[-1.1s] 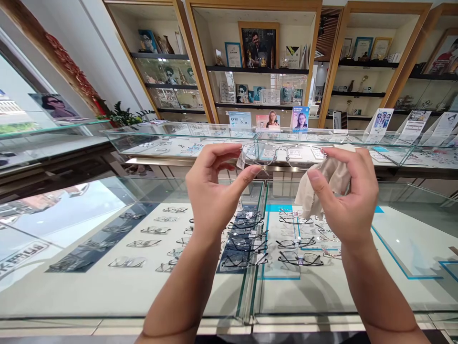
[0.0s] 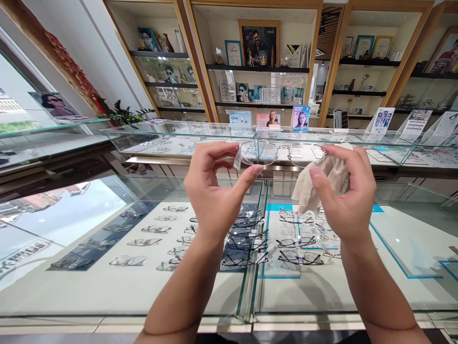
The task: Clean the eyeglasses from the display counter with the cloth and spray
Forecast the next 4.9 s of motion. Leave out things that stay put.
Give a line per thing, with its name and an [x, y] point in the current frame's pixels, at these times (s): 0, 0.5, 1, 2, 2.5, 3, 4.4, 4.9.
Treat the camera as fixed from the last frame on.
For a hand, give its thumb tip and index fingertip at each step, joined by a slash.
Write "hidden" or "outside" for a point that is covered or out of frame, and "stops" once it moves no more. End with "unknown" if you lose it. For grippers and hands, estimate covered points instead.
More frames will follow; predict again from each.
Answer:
silver thin-rimmed eyeglasses: [281, 154] [280, 154] [280, 153] [277, 158] [281, 162] [279, 163] [284, 185] [290, 179]
beige cleaning cloth: [316, 185] [313, 189] [322, 180] [306, 183] [307, 191] [307, 195] [305, 207] [319, 211]
left hand: [265, 169]/[241, 146] [266, 169]/[241, 147] [268, 166]/[240, 141] [274, 174]/[232, 150] [276, 175]/[237, 154] [271, 173]/[232, 150] unknown
right hand: [313, 167]/[318, 151] [311, 166]/[316, 151] [308, 169]/[317, 148] [328, 156]/[318, 154] [329, 153]/[320, 155] [323, 155]/[315, 158] [289, 191]/[281, 175] [299, 188]/[295, 183]

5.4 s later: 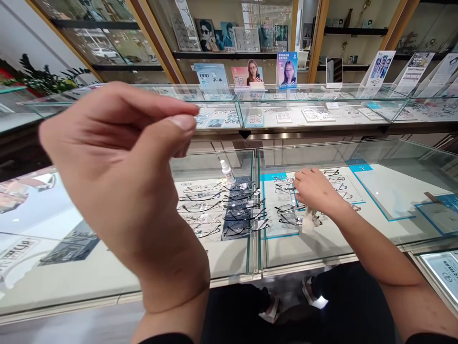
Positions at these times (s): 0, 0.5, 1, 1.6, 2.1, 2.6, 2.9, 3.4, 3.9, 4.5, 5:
beige cleaning cloth: [310, 219] [308, 222] [353, 212] [354, 200] [358, 202] [352, 202] [354, 203] [314, 209] [296, 188] [305, 195] [307, 196]
dark-rimmed eyeglasses: hidden hidden hidden [283, 186] [283, 186] [287, 184] [287, 183] [289, 131] [286, 123] [277, 146] [276, 149]
left hand: [204, 128]/[208, 108] [261, 158]/[266, 163] [283, 193]/[280, 201] [293, 217]/[290, 217] [293, 215]/[287, 213] [288, 193]/[287, 195] [290, 191]/[285, 192] [276, 161]/[284, 137] [270, 159]/[279, 131] [264, 150]/[262, 158] [268, 156]/[263, 164]
right hand: [298, 190]/[298, 190] [295, 193]/[294, 194] [343, 194]/[345, 199] [352, 179]/[351, 186] [356, 182]/[357, 188] [349, 184]/[355, 189] [350, 187]/[354, 191] [302, 175]/[300, 178] [278, 135]/[285, 150] [277, 153]/[293, 170] [275, 161]/[294, 174]

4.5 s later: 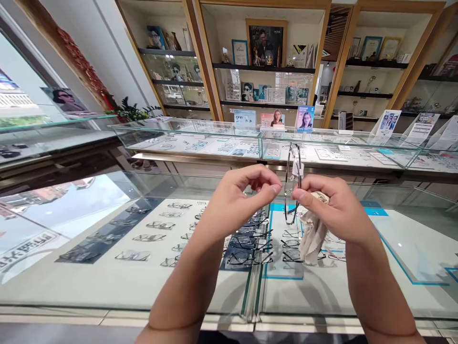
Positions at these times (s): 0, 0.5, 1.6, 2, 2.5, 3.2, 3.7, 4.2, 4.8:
beige cleaning cloth: [313, 232] [315, 234] [321, 239] [321, 240] [320, 237] [314, 230] [327, 205] [313, 231] [325, 234]
dark-rimmed eyeglasses: [292, 183] [290, 186] [289, 198] [290, 198] [291, 196] [293, 185] [284, 170] [283, 171] [271, 164]
left hand: [280, 185]/[278, 192] [283, 190]/[277, 197] [288, 207]/[280, 212] [288, 213]/[280, 215] [292, 211]/[280, 211] [292, 193]/[283, 197] [283, 176]/[274, 180] [286, 175]/[277, 180] [274, 165]/[267, 170]
right hand: [291, 190]/[303, 206] [289, 196]/[304, 209] [291, 211]/[314, 225] [291, 217]/[309, 224] [291, 210]/[308, 220] [291, 194]/[303, 206] [323, 161]/[319, 166] [294, 181]/[284, 170] [300, 186]/[299, 194]

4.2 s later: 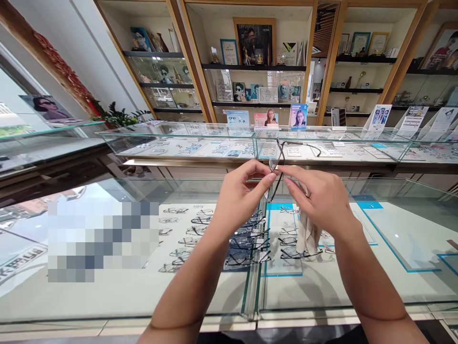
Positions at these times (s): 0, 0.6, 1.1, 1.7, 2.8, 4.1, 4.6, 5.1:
beige cleaning cloth: [308, 227] [321, 229] [308, 223] [304, 221] [306, 220] [303, 216] [305, 216] [308, 232]
dark-rimmed eyeglasses: [276, 170] [264, 164] [285, 180] [287, 173] [285, 175] [290, 160] [291, 163] [301, 185]
left hand: [280, 174]/[271, 179] [266, 165]/[261, 170] [283, 183]/[279, 185] [283, 184]/[279, 184] [288, 183]/[281, 187] [234, 184]/[234, 185] [233, 192]/[236, 192] [243, 196]/[240, 189]
right hand: [287, 179]/[277, 169] [295, 184]/[294, 192] [284, 187]/[287, 187] [284, 189]/[286, 187] [288, 178]/[288, 179] [286, 169]/[276, 171] [287, 170]/[278, 174] [296, 187]/[290, 190]

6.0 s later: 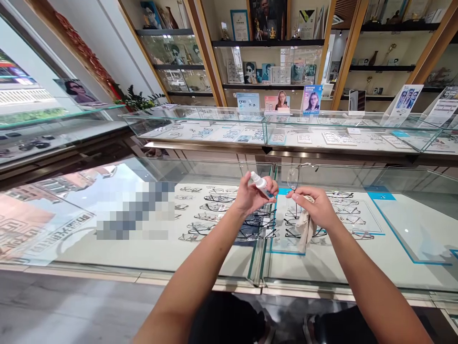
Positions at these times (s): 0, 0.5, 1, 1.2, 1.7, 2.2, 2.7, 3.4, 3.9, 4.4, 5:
beige cleaning cloth: [306, 226] [299, 228] [301, 221] [301, 220] [306, 217] [305, 220] [309, 221] [303, 211] [299, 206] [282, 188] [282, 193]
dark-rimmed eyeglasses: [293, 188] [289, 192] [296, 185] [299, 182] [302, 179] [301, 179] [302, 179] [305, 177] [303, 177] [307, 182] [299, 184]
small white spray bottle: [261, 185] [273, 188] [273, 188] [252, 172] [246, 177] [244, 180] stops
left hand: [251, 165]/[266, 190] [275, 183]/[276, 193] [278, 186]/[275, 190] [257, 174]/[257, 174] [248, 183]/[247, 178] [246, 184]/[243, 179] [244, 185]/[237, 170] [291, 194]/[291, 193] [292, 197]/[289, 202] [271, 176]/[273, 176] [276, 180]/[280, 185]
right hand: [289, 193]/[287, 201] [282, 198]/[281, 206] [292, 186]/[287, 192] [297, 183]/[291, 186] [304, 179]/[299, 179] [303, 179]/[298, 180] [302, 179]/[299, 182] [306, 178]/[301, 180] [303, 181]/[299, 182] [311, 176]/[306, 181] [299, 184]/[295, 191]

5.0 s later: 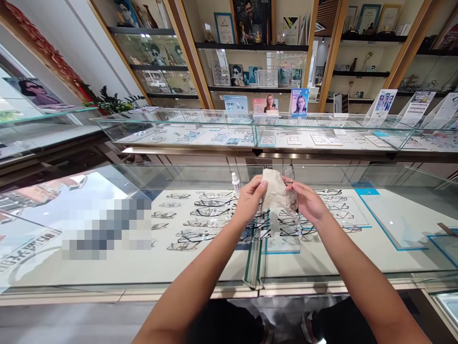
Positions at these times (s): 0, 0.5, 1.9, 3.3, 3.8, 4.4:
beige cleaning cloth: [275, 194] [279, 205] [275, 202] [273, 197] [275, 201] [275, 205]
left hand: [268, 181]/[272, 186] [274, 192]/[280, 185] [277, 194]/[262, 173] [275, 186]/[264, 174] [274, 186]/[270, 179] [279, 191]/[272, 198]
right hand: [291, 184]/[287, 191] [297, 179]/[292, 185] [293, 186]/[286, 194] [295, 180]/[289, 185] [292, 182]/[287, 187] [296, 178]/[291, 182]

